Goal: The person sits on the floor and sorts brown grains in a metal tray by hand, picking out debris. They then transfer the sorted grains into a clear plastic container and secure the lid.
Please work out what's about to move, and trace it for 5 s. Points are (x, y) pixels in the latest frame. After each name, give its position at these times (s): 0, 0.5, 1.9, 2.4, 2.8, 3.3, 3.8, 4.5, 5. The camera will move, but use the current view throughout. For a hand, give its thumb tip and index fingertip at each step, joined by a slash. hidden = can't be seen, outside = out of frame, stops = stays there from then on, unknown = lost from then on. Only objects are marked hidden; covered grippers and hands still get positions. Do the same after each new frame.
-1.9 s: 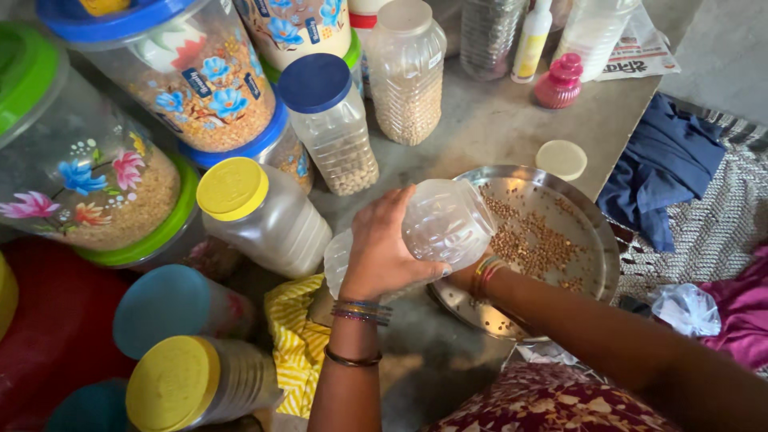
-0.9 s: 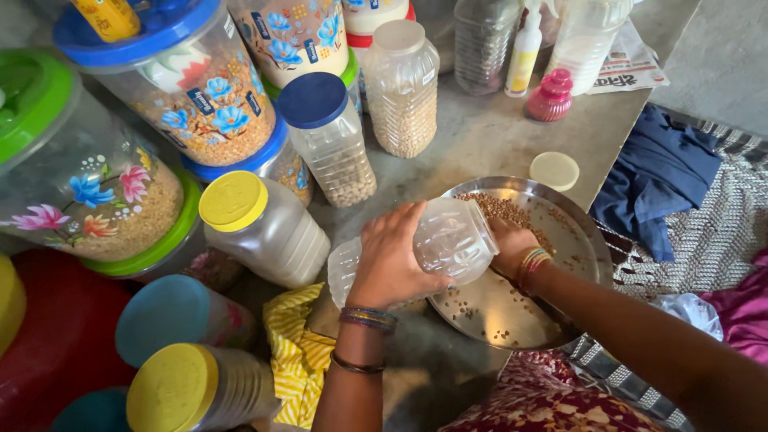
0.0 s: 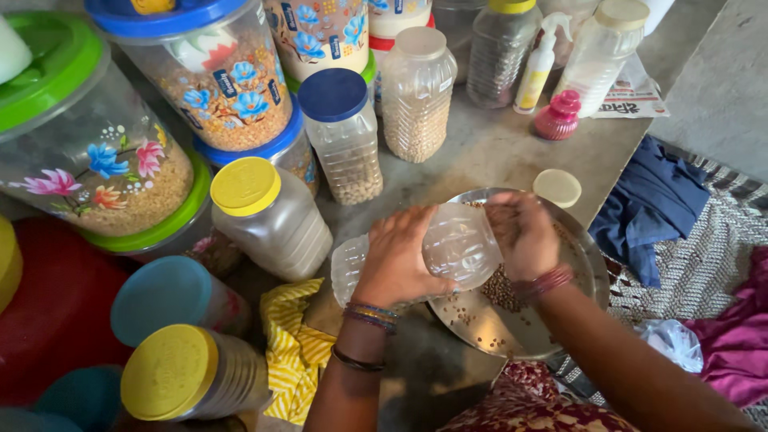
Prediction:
pile of brown grains: (504, 246) (513, 247) (515, 237) (518, 245) (510, 253) (513, 272) (512, 272) (509, 270) (512, 265)
left hand: (450, 289)/(432, 206) (451, 291)/(433, 207) (451, 288)/(434, 204) (453, 287)/(434, 203) (450, 286)/(428, 202) (447, 279)/(422, 196) (443, 281)/(419, 198) (441, 278)/(414, 195) (440, 275)/(411, 193)
right hand: (535, 196)/(503, 203) (503, 292)/(541, 250) (556, 193)/(526, 202) (533, 239)/(555, 220) (504, 260)/(502, 233) (564, 301)/(554, 300) (552, 279)/(550, 300) (496, 294)/(477, 324) (478, 290)/(452, 303)

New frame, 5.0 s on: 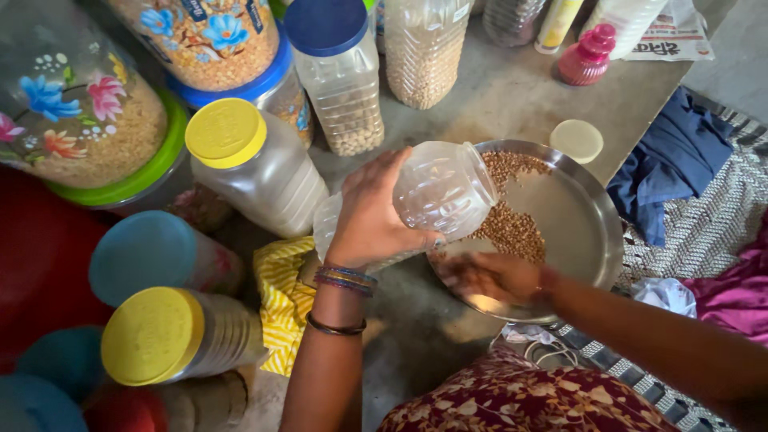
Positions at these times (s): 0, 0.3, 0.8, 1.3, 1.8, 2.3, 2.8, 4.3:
pile of brown grains: (511, 228) (500, 224) (498, 213) (502, 190) (518, 204) (501, 195) (508, 205) (498, 184)
left hand: (436, 237)/(407, 145) (439, 247)/(415, 153) (447, 246)/(429, 157) stops
right hand: (474, 253)/(445, 265) (485, 223)/(477, 214) (472, 264)/(504, 203) (478, 213)/(485, 203) (532, 178)/(524, 181) (503, 164)/(487, 166) (487, 293)/(510, 226) (516, 156)/(497, 165)

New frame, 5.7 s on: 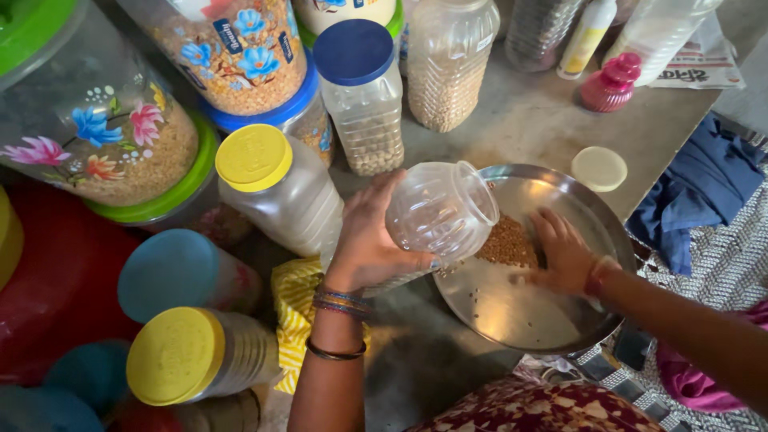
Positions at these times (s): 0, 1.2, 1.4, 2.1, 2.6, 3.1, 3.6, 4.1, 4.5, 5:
pile of brown grains: (506, 242) (519, 228) (526, 225) (504, 232) (497, 233) (494, 244) (488, 245) (490, 230) (500, 225) (504, 203)
left hand: (432, 262)/(398, 171) (454, 270)/(431, 177) (455, 269)/(432, 177) (432, 259)/(404, 174) (427, 261)/(394, 174) (429, 264)/(396, 175) (428, 265)/(396, 175) (435, 269)/(407, 178) (434, 266)/(410, 179) (449, 273)/(434, 184)
right hand: (517, 278)/(532, 210) (509, 205)/(503, 201) (533, 199)/(529, 203) (542, 182)/(512, 185) (485, 270)/(502, 207) (468, 323)/(458, 266) (526, 330)/(487, 271) (424, 248)/(419, 219) (486, 292)/(513, 229) (471, 208)/(462, 201)

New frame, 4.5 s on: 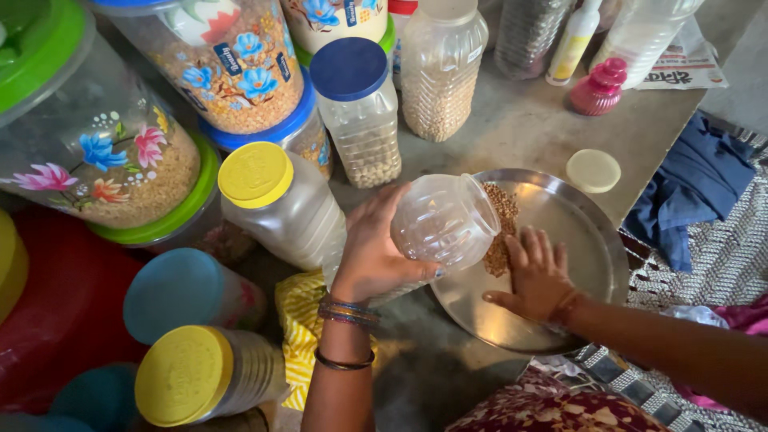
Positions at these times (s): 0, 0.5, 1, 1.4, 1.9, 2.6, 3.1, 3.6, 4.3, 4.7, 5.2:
pile of brown grains: (499, 228) (502, 207) (508, 217) (523, 193) (511, 229) hidden hidden (526, 194) (518, 228) stops
left hand: (436, 270)/(410, 186) (451, 276)/(433, 190) (455, 275)/(434, 188) (454, 276)/(434, 190) (450, 272)/(428, 188) (447, 272)/(426, 188) (450, 274)/(427, 188) (451, 275)/(428, 188) (441, 271)/(412, 184) stops
right hand: (488, 295)/(512, 232) (471, 212)/(462, 206) (519, 194)/(518, 207) (539, 159)/(529, 172) (525, 196)/(517, 197) (470, 220)/(470, 185) (499, 195)/(500, 201) (538, 170)/(535, 177) (548, 205)/(541, 210) (481, 223)/(498, 189) (455, 223)/(458, 202)

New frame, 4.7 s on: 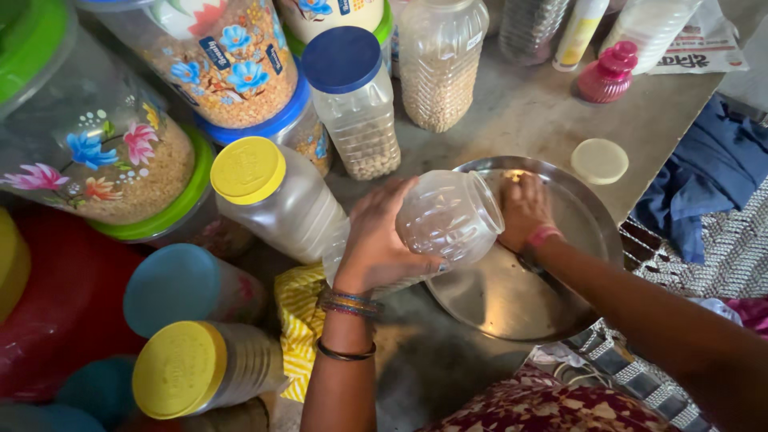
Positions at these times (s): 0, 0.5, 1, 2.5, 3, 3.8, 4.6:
pile of brown grains: (522, 220) (520, 221) (518, 222) (514, 230) hidden hidden (498, 191)
right hand: (486, 214)/(505, 178) (459, 214)/(463, 192) (528, 178)/(528, 191) (498, 272)/(526, 219) (450, 221)/(454, 182) (491, 202)/(495, 197) (500, 171)/(498, 174)

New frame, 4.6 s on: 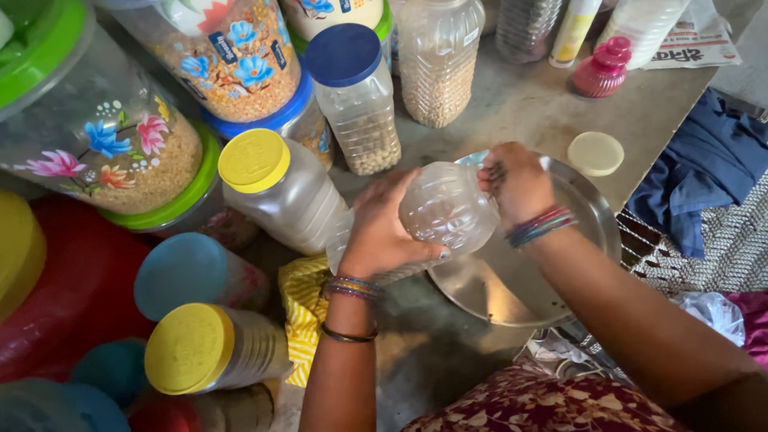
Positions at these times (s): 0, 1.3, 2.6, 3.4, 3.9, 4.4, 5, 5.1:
round steel tray: (523, 236) (523, 236) (523, 236) (523, 236) (523, 236) (523, 236) (527, 235) (548, 222)
pile of brown grains: (493, 178) hidden hidden hidden (525, 233) (525, 233) (527, 232) (545, 221)
left hand: (441, 253)/(417, 168) (440, 254)/(418, 170) (437, 254)/(411, 170) (435, 251)/(409, 168) (438, 255)/(416, 170) (438, 251)/(409, 167) (430, 240)/(384, 168) (434, 238)/(378, 168)
right hand: (495, 159)/(494, 163) (476, 194)/(477, 173) (498, 158)/(476, 171) (498, 230)/(496, 221) (511, 187)/(507, 186) (543, 197)/(540, 184) (614, 252)/(608, 243) (645, 249)/(640, 241)

